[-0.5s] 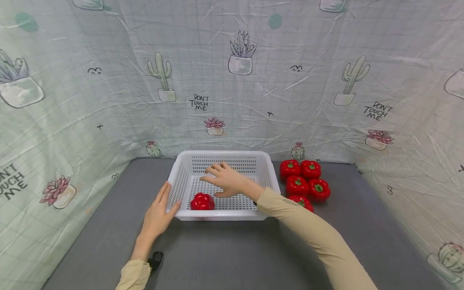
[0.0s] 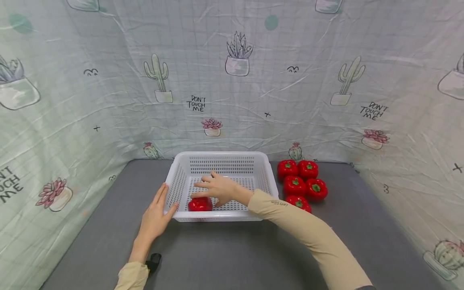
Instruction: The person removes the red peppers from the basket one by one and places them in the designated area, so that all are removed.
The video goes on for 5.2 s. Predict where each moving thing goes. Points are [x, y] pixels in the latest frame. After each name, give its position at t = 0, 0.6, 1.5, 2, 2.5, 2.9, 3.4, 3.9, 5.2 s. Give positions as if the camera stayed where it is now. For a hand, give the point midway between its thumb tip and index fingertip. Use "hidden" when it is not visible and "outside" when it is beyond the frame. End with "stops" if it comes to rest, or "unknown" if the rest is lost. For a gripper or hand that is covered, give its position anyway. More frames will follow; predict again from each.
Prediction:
red bell pepper: [200, 205] [203, 204] [209, 200] [217, 197] [219, 197] [219, 195] [220, 188] [228, 186] [286, 187]
right hand: [201, 204] [202, 206] [212, 198] [215, 196] [214, 201] [216, 198] [217, 191] [225, 190] [279, 188]

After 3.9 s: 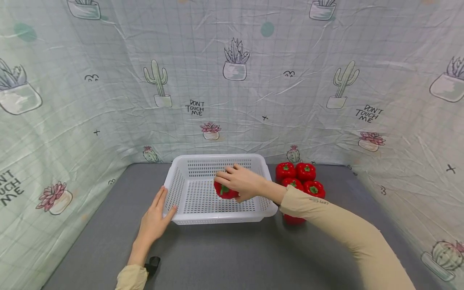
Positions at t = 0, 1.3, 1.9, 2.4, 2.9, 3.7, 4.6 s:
red bell pepper: [226, 188] [283, 188] [310, 195] [326, 203] [322, 210] [318, 211] [318, 212]
right hand: [223, 192] [276, 189] [304, 193] [320, 201] [318, 210] [312, 211] [314, 214]

